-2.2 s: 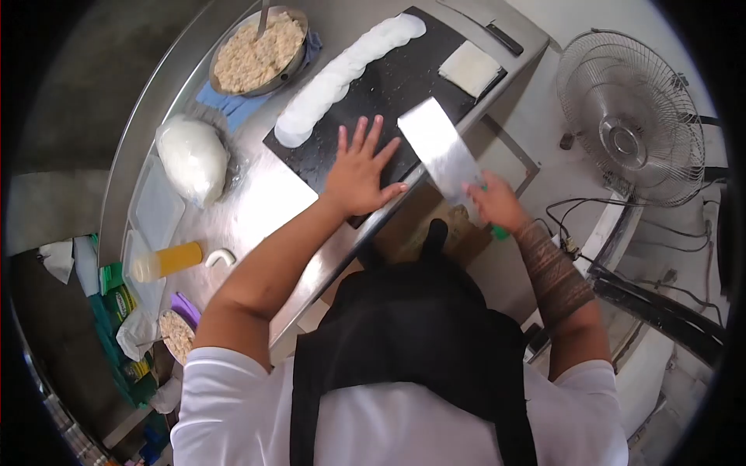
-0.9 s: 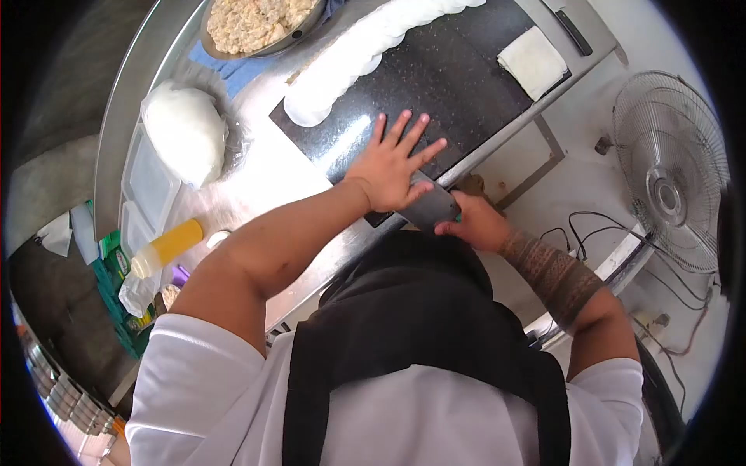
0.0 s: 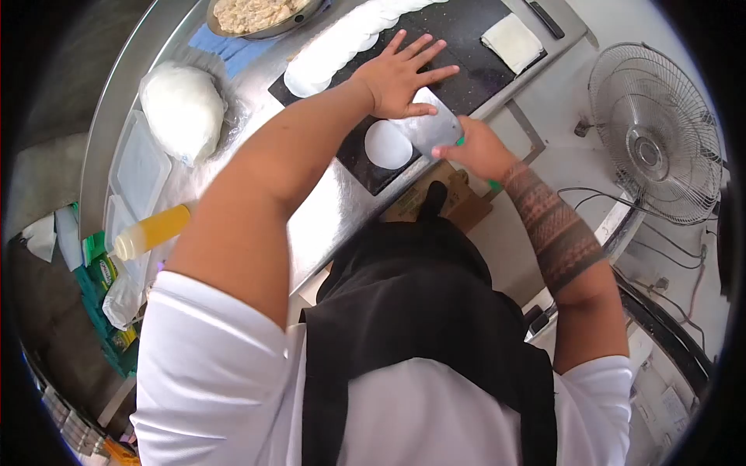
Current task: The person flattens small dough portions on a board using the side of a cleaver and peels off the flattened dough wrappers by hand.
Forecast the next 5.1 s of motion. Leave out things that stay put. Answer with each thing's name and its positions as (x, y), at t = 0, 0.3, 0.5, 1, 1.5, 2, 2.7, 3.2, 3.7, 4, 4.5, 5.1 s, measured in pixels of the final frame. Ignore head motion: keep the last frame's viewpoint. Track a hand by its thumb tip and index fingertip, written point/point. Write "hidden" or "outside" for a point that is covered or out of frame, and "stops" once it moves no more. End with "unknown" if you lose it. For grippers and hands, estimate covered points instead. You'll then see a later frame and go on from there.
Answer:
cleaver with green handle: (427, 123) (435, 158) (438, 118) (443, 122) (446, 128) (446, 173) (407, 170) (523, 163) (372, 125) (248, 194) (247, 200) (210, 243)
white dough wrapper: (388, 144) (388, 144) (388, 144) (388, 144) (388, 144) (394, 158) (456, 91) outside hidden hidden hidden hidden
left hand: (430, 113)/(456, 72) (444, 153)/(473, 113) (443, 111)/(469, 70) (449, 105)/(475, 68) (454, 109)/(477, 74) (414, 132)/(393, 137) (421, 77)/(420, 57) outside (292, 227)/(301, 211) outside (192, 271)/(189, 264) (227, 237)/(219, 238)
right hand: (436, 156)/(442, 136) (441, 188)/(448, 164) (449, 146)/(457, 125) (449, 149)/(452, 130) (455, 155)/(460, 137) (483, 205)/(490, 190) (435, 197)/(445, 183) (533, 214)/(536, 205) (420, 168)/(423, 151) (300, 214)/(307, 191) (291, 222)/(291, 202) (239, 226)/(235, 223)

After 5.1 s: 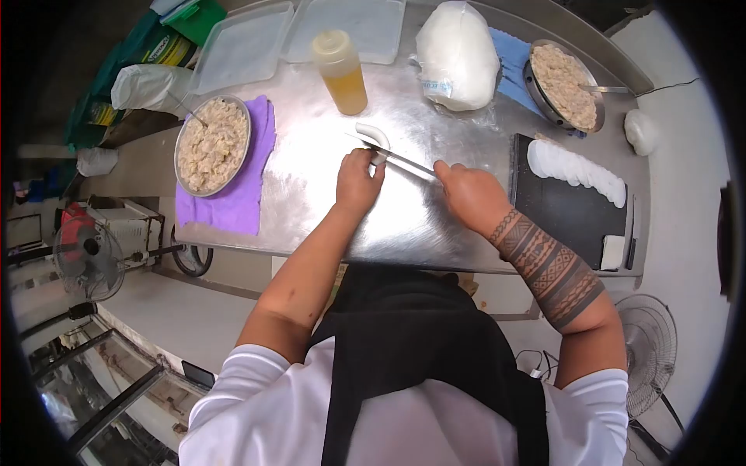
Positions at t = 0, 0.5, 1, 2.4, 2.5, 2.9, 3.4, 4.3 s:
cleaver with green handle: (396, 157) (472, 182) (546, 284) (536, 274) (540, 265) (534, 277) (556, 258) (562, 265)
white dough wrapper: (379, 158) (389, 172) (522, 240) hidden hidden hidden (525, 239) (525, 239)
left hand: (381, 166)/(374, 157) (398, 178)/(397, 165) (530, 244)/(531, 243) (544, 274)/(568, 259) (550, 262)/(574, 248) (539, 277)/(569, 266) (563, 253)/(594, 248) (570, 263)/(595, 256)
right hand: (449, 184)/(446, 178) (489, 233)/(500, 225) (529, 309)/(527, 311) (532, 298)/(534, 288) (535, 287)/(540, 278) (528, 298)/(533, 287) (547, 278)/(552, 269) (554, 283)/(560, 275)

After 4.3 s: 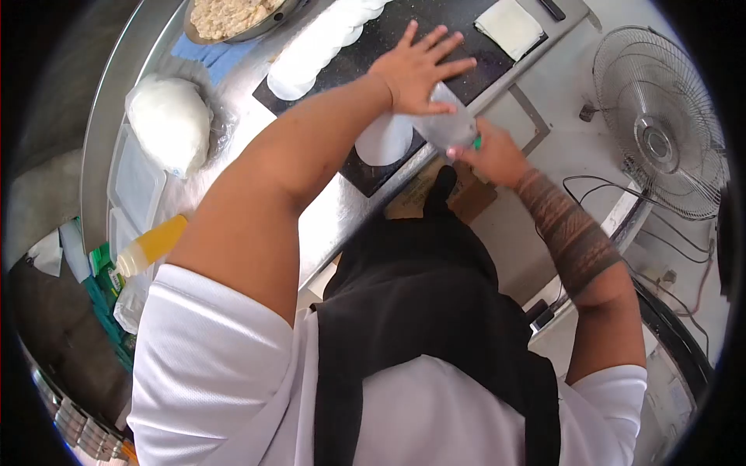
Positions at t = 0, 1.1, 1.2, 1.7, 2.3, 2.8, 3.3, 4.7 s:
cleaver with green handle: (444, 121) (445, 171) (453, 142) (398, 177) (524, 155) (378, 129) (203, 249) (481, 117)
white dough wrapper: (384, 140) (374, 153) (373, 143) (384, 118) outside hidden hidden hidden
white dough strip: (207, 232) (207, 232) (207, 232) (207, 232) (207, 232) (207, 232) (208, 250) (209, 256)
left hand: (453, 107)/(475, 64) (400, 121)/(379, 126) (369, 121)/(363, 117) (382, 104)/(381, 83) outside (268, 202)/(262, 201) (226, 251)/(218, 251) (422, 166)/(409, 117)
right hand: (453, 152)/(462, 128) (489, 202)/(498, 181) (491, 184)/(500, 166) (420, 200)/(435, 184) (530, 208)/(529, 200) (426, 181)/(423, 168) (232, 233)/(228, 227) (499, 164)/(501, 172)

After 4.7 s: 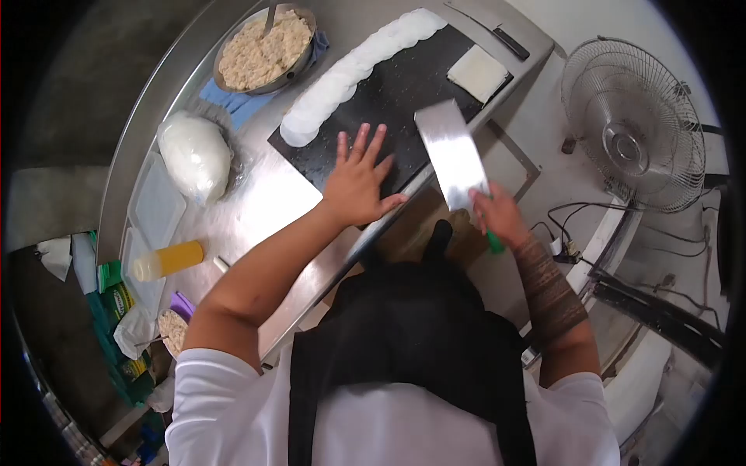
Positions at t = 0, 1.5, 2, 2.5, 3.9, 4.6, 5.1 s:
cleaver with green handle: (452, 154) (393, 172) (403, 171) (415, 182) (415, 141) (385, 155) (424, 175)
white dough wrapper: hidden (360, 174) (360, 174) (360, 174) (360, 174) (370, 184) (441, 22)
left hand: (403, 197)/(392, 158) (405, 135)/(403, 91) (410, 161)/(421, 116) (419, 176)/(438, 133) (405, 93)/(402, 74) (367, 166)/(362, 157) (434, 12)/outside
right hand: (471, 192)/(475, 200) (409, 198)/(421, 182) (416, 196)/(428, 175) (423, 206)/(435, 187) (435, 165)/(445, 152) (405, 193)/(413, 180) (453, 215)/(461, 206)

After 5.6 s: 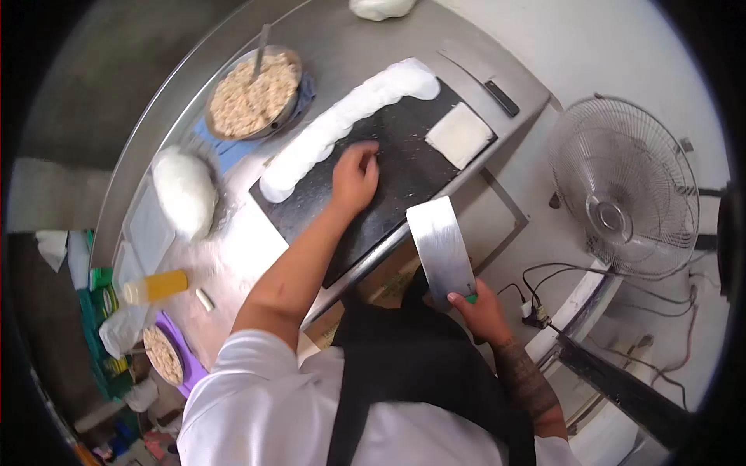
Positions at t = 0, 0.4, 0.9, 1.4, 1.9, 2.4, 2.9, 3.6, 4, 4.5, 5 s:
cleaver with green handle: (442, 250) (271, 262) (193, 313) (213, 283) (404, 258) (490, 110) (368, 247) (363, 231) (371, 252) (374, 262) (369, 259)
white dough wrapper: hidden hidden (199, 315) (191, 324) (325, 262) stops
left hand: (372, 158)/(374, 148) (226, 300)/(219, 301) (210, 309)/(205, 309) (201, 314)/(192, 311) (326, 255)/(335, 250) unknown
right hand: (452, 294)/(459, 284) (309, 285)/(311, 274) (215, 303)/(212, 299) (250, 304)/(252, 293) (408, 301)/(412, 297) (478, 160)/(477, 171) (388, 283)/(392, 264) (375, 256)/(389, 233) (378, 278)/(391, 255) (378, 286)/(389, 264) (377, 285)/(386, 261)

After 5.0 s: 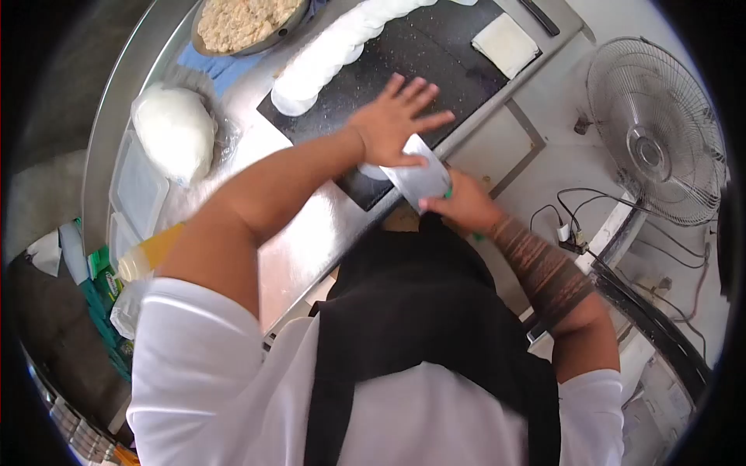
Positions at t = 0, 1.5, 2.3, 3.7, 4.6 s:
cleaver with green handle: (416, 172) (457, 128) (486, 160) (212, 254) (456, 170)
white dough wrapper: (373, 170) (373, 155) outside outside outside
small white dough piece: hidden hidden hidden (213, 253) (377, 166)
left hand: (424, 160)/(453, 114) (356, 137)/(355, 125) outside (218, 252)/(211, 253) (373, 175)/(377, 166)
right hand: (426, 203)/(432, 176) (485, 174)/(490, 156) (499, 212)/(504, 200) (236, 241)/(235, 237) (465, 216)/(467, 215)

